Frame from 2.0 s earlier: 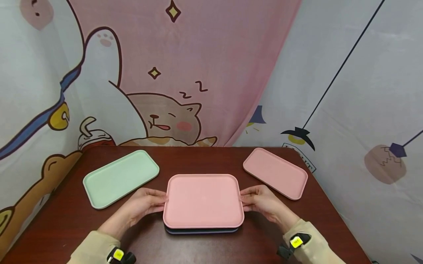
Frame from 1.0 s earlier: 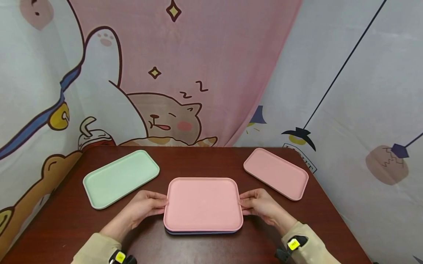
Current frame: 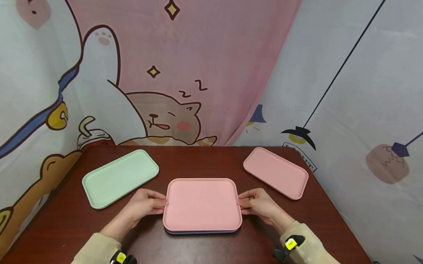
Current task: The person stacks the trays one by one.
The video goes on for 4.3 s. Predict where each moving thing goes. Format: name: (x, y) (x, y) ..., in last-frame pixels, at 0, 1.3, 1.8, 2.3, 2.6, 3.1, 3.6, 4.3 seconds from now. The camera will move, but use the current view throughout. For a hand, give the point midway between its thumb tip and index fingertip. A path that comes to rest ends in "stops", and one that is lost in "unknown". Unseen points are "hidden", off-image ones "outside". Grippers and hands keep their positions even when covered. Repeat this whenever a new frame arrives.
left hand: (172, 202) (172, 202) (170, 197) (176, 171) (193, 160) (219, 153) (242, 157) (249, 162)
right hand: (241, 201) (241, 202) (251, 198) (283, 192) (299, 191) (314, 193) (313, 193) (308, 192)

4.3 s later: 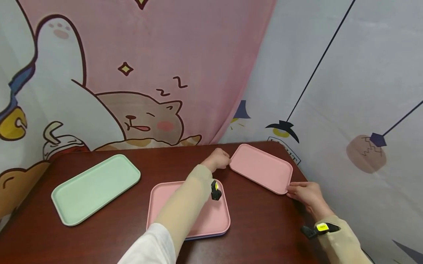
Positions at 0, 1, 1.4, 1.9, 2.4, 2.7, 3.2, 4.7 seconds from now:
pink tray: (261, 169) (257, 173) (256, 174) (249, 173) (238, 171) (233, 170) (222, 170) (198, 179)
left hand: (235, 160) (230, 161) (231, 164) (224, 164) (212, 161) (204, 163) (192, 165) (164, 180)
right hand: (294, 186) (294, 184) (293, 185) (286, 184) (276, 181) (272, 179) (263, 175) (243, 178)

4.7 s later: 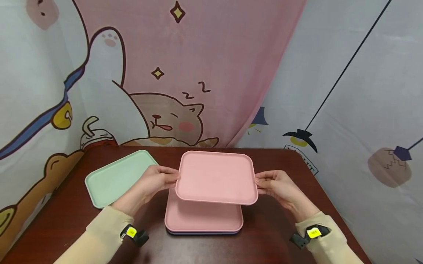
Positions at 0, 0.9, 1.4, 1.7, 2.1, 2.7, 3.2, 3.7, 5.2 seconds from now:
pink tray: (217, 177) (212, 182) (210, 185) (209, 187) (209, 190) (207, 193) (207, 197) (206, 199) (206, 203)
left hand: (184, 175) (179, 181) (177, 184) (176, 186) (175, 190) (174, 193) (174, 196) (174, 200) (174, 204)
right hand: (259, 180) (253, 184) (252, 186) (251, 188) (251, 192) (249, 194) (249, 198) (247, 201) (245, 204)

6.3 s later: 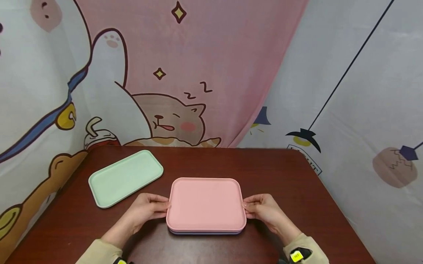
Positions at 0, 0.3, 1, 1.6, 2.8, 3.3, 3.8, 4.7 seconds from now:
pink tray: (206, 203) (205, 206) (195, 204) stops
left hand: (175, 204) (174, 204) (167, 202) (150, 190) (94, 195) stops
right hand: (247, 205) (247, 205) (250, 196) (242, 174) (183, 163) (168, 163) (166, 165) (166, 170)

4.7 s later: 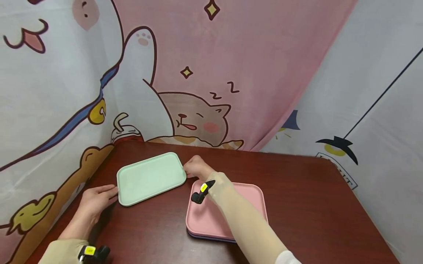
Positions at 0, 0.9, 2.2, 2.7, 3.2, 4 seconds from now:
mint green tray: (151, 178) (155, 176) (173, 177) (179, 178) (195, 178) (216, 184)
left hand: (119, 187) (124, 183) (141, 174) (148, 174) (162, 172) (183, 173)
right hand: (187, 170) (190, 165) (210, 171) (219, 173) (237, 175) (259, 183)

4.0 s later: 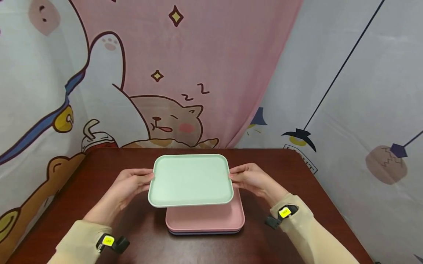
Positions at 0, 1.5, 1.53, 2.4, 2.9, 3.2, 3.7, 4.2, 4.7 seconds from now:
mint green tray: (191, 180) (205, 197) (205, 197) (205, 198) stops
left hand: (159, 174) (174, 191) (174, 192) (175, 193) (175, 194) (175, 194) (175, 195) (174, 198) (173, 199)
right hand: (232, 176) (243, 194) (243, 194) (244, 194) (244, 195) (245, 196) (245, 198) stops

